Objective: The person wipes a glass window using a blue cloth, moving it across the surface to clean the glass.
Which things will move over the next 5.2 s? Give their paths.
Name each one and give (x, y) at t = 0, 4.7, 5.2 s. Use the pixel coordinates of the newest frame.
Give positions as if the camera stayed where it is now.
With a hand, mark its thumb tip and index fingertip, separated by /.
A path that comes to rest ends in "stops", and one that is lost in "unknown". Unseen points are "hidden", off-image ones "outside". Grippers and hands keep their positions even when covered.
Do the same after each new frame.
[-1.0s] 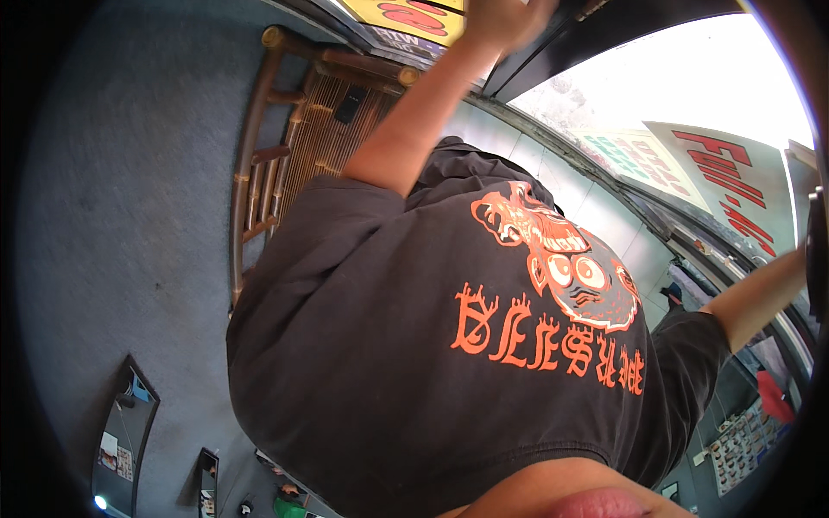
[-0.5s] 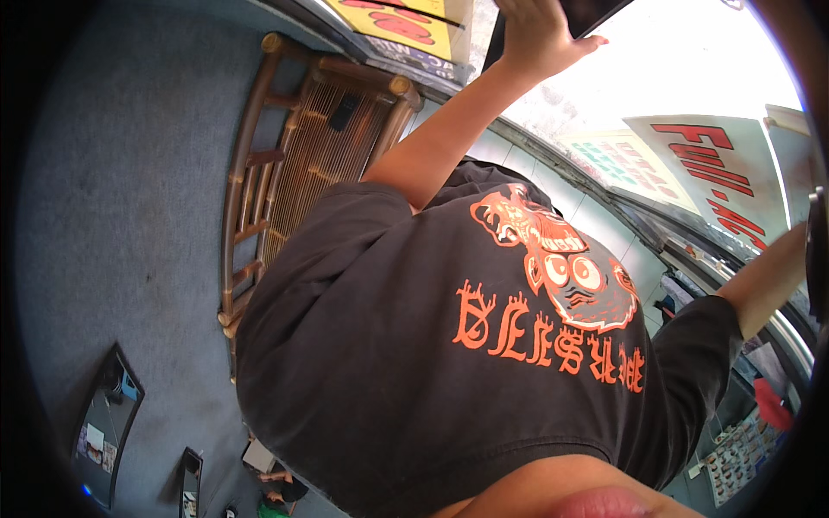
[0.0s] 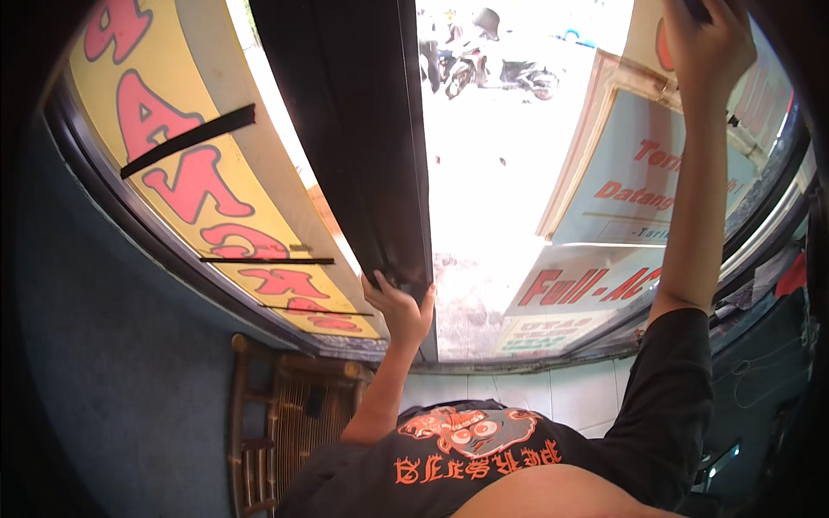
left hand: (428, 293)/(372, 277) (444, 359)/(388, 309) (441, 359)/(386, 307)

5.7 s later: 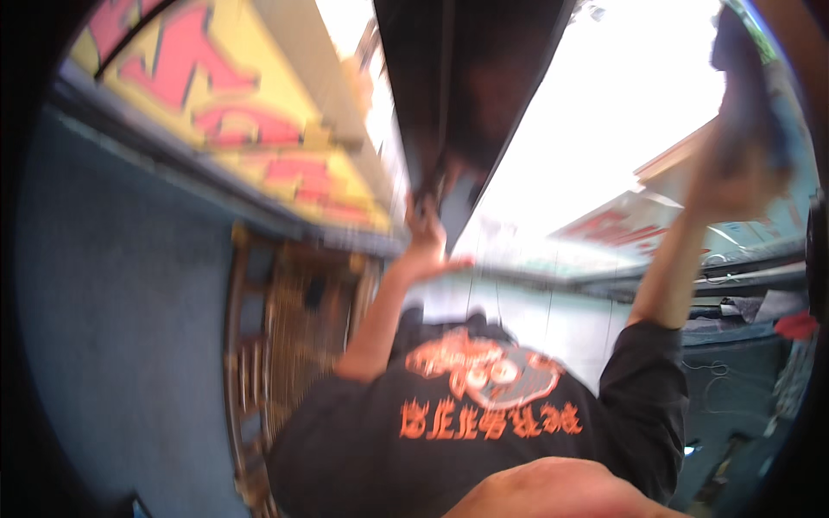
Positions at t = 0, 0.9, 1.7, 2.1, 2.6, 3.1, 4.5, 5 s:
blue cloth: (746, 91) (728, 205) (712, 213) (620, 202) (730, 222) (729, 229) (620, 77) hidden
left hand: (470, 266)/(420, 200) (495, 214)/(453, 174) unknown
right hand: (648, 116)/(664, 111) (714, 206)/(730, 197) (704, 218)/(716, 201) (623, 208)/(621, 204) (714, 220)/(733, 215) (717, 229)/(735, 226) (645, 100)/(658, 92) unknown

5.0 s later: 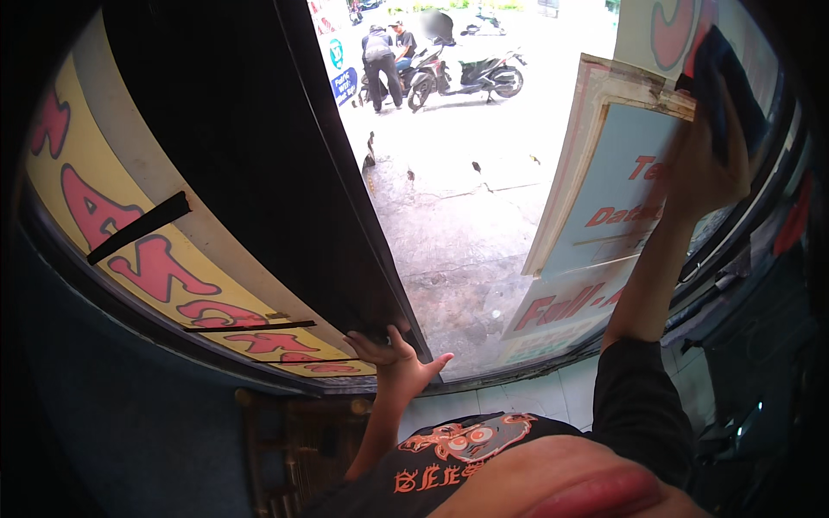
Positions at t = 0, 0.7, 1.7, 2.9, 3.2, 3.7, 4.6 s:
blue cloth: (725, 91) (744, 168) (606, 250) (671, 231) (669, 231) (671, 235) (564, 245)
left hand: (451, 358)/(386, 322) (449, 370)/(379, 330) (443, 360)/(376, 326) (473, 251)/(436, 202) (487, 49)/outside (531, 192)/(555, 127) (499, 252)/(523, 214)
right hand: (700, 97)/(716, 80) (734, 167)/(744, 165) (591, 265)/(602, 238) (657, 237)/(669, 223) (654, 240)/(669, 222) (658, 242)/(671, 226) (553, 263)/(559, 236)

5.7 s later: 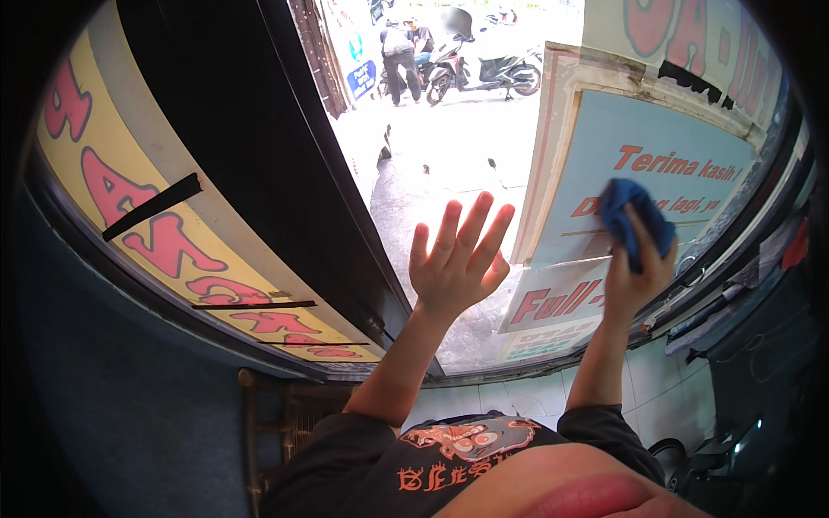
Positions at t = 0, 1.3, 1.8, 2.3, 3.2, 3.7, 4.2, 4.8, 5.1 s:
blue cloth: (635, 220) (542, 285) (652, 275) (553, 290) (537, 273) (545, 282) (533, 300) stops
left hand: (490, 245)/(505, 205) (492, 243)/(507, 203) (492, 244)/(509, 204) (490, 246)/(505, 206) (513, 246)/(516, 208) (491, 246)/(518, 211) stops
right hand: (626, 237)/(635, 207) (528, 303)/(538, 276) (641, 275)/(651, 268) (545, 301)/(551, 281) (511, 275)/(519, 265) (518, 281)/(523, 275) (522, 304)/(518, 295) (520, 309)/(516, 299) (517, 310)/(516, 298)

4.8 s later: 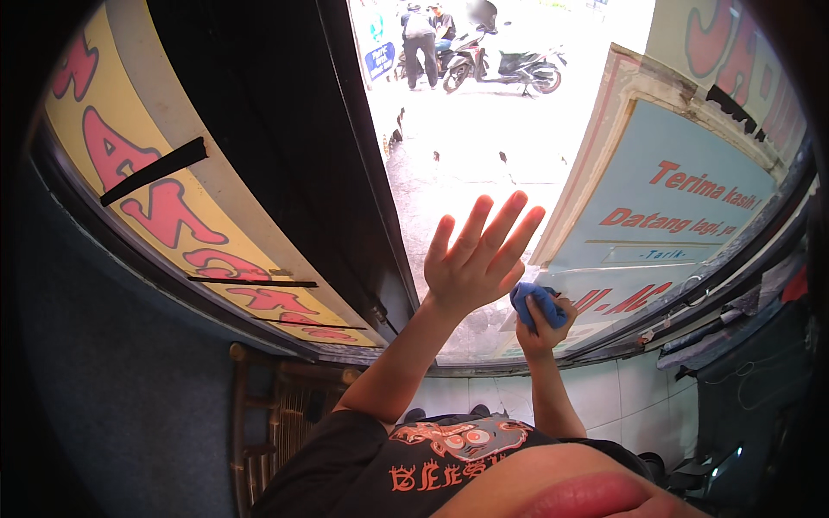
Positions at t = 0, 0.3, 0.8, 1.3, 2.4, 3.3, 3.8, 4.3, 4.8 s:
blue cloth: (536, 304) (535, 304) (535, 305) (534, 305) (537, 306) (537, 307) (538, 307) (602, 301) (571, 301)
right hand: (525, 309)/(524, 299) (522, 310)/(523, 298) (520, 312)/(523, 297) (522, 311)/(524, 298) (522, 310)/(523, 298) (523, 311)/(524, 301) (533, 312)/(528, 303) (589, 308)/(595, 293) (559, 313)/(570, 292)

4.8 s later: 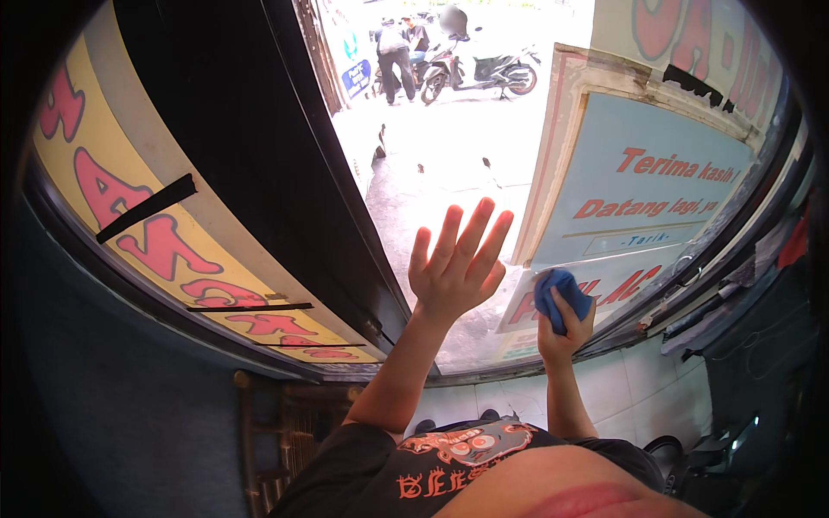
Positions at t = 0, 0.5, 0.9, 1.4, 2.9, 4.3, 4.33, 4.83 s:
blue cloth: (561, 297) (587, 286) (659, 237) (577, 239) (540, 86) (462, 202) (484, 192) (687, 214)
left hand: (480, 249)/(504, 213) (481, 250)/(504, 214) (479, 251)/(503, 215) (485, 250)/(499, 215) (348, 325)/(323, 302) (384, 351)/(359, 314) stops
right hand: (551, 310)/(559, 288) (568, 298)/(579, 278) (640, 247)/(653, 228) (551, 250)/(567, 226) (492, 124)/(502, 79) (467, 222)/(454, 195) (479, 214)/(467, 187) (670, 215)/(687, 202)

